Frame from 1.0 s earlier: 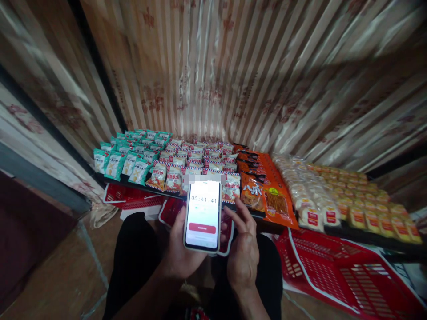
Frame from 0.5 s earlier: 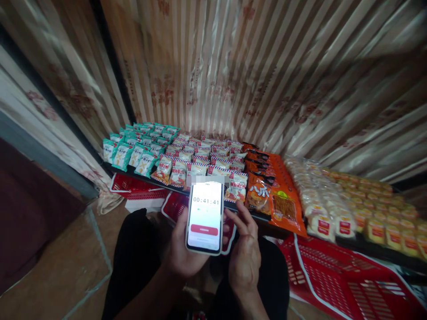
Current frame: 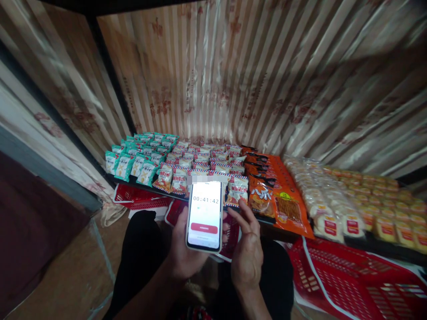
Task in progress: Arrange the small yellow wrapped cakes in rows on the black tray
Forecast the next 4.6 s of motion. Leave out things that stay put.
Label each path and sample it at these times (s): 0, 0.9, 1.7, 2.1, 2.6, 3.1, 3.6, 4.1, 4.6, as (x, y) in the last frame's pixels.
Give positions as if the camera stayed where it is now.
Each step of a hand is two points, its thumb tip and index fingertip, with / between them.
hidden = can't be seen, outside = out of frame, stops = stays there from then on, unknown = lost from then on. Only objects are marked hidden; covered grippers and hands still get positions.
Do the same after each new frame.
smartphone with timer screen: (205, 216) (200, 204) (201, 201) (199, 201) (194, 202) (196, 198) (195, 196) (197, 199) (197, 201)
left hand: (191, 206)/(214, 202) (185, 195)/(206, 192) (187, 193)/(208, 190) (184, 193)/(205, 190) (179, 194)/(200, 190) (181, 191)/(203, 186) (181, 189)/(202, 184) (183, 192)/(205, 188) (184, 192)/(207, 192)
right hand: (250, 234)/(228, 211) (236, 217)/(218, 200) (236, 216)/(219, 199) (232, 216)/(216, 200) (226, 219)/(214, 199) (229, 224)/(214, 204) (229, 229)/(210, 211) (230, 223)/(217, 201) (202, 246)/(197, 218)

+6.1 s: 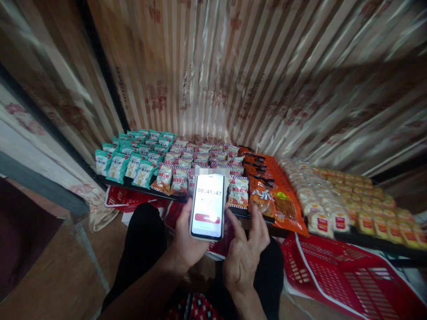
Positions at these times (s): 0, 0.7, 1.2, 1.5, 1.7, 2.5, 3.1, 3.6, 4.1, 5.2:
smartphone with timer screen: (208, 206) (200, 205) (197, 202) (205, 198) (210, 197) (211, 193) (212, 194) (201, 201) (207, 204) (204, 195)
left hand: (194, 198)/(215, 194) (189, 199)/(203, 192) (185, 197)/(197, 193) (193, 193)/(212, 192) (197, 190)/(216, 191) (200, 186)/(217, 188) (199, 187)/(217, 188) (190, 197)/(207, 195) (194, 198)/(211, 197) (191, 189)/(212, 190)
right hand: (237, 240)/(229, 210) (223, 244)/(214, 216) (212, 244)/(202, 219) (219, 241)/(208, 217) (222, 236)/(214, 213) (224, 230)/(215, 208) (224, 232)/(215, 210) (215, 241)/(206, 218) (222, 244)/(212, 219) (210, 229)/(203, 209)

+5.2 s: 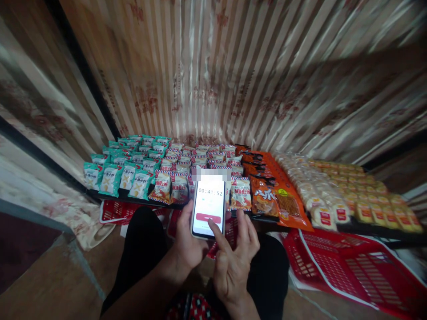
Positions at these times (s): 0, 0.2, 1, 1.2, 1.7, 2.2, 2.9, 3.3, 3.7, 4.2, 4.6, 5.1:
smartphone with timer screen: (209, 206) (210, 206) (209, 209) (206, 212) (210, 219) (204, 212) (202, 210) (199, 214) (195, 223) (190, 231) (180, 220) (194, 210)
left hand: (194, 201)/(217, 199) (195, 201)/(219, 200) (193, 203)/(217, 203) (193, 207)/(216, 205) (196, 213)/(219, 211) (191, 208)/(213, 206) (188, 206)/(209, 204) (186, 210)/(207, 207) (182, 219)/(205, 216) (175, 226)/(199, 221) (168, 216)/(191, 211) (181, 207)/(201, 202)
right hand: (223, 250)/(210, 224) (221, 248)/(210, 223) (220, 253)/(210, 227) (221, 256)/(209, 230) (226, 265)/(213, 237) (218, 255)/(207, 229) (215, 250)/(205, 226) (213, 257)/(203, 231) (207, 269)/(197, 240) (205, 290)/(193, 252) (194, 267)/(185, 237) (208, 254)/(198, 227)

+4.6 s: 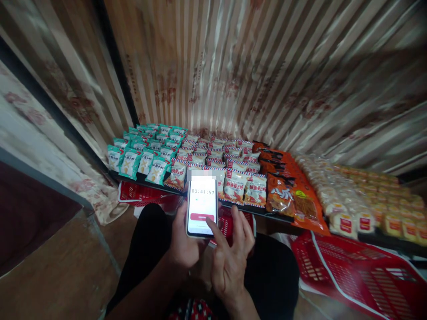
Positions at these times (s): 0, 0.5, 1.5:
smartphone with timer screen: (202, 205) (216, 198) (214, 197)
left hand: (190, 201)/(212, 199) (203, 194)/(222, 192) (200, 193)/(220, 190)
right hand: (220, 247)/(209, 221) (233, 237)/(221, 213) (230, 238)/(219, 214)

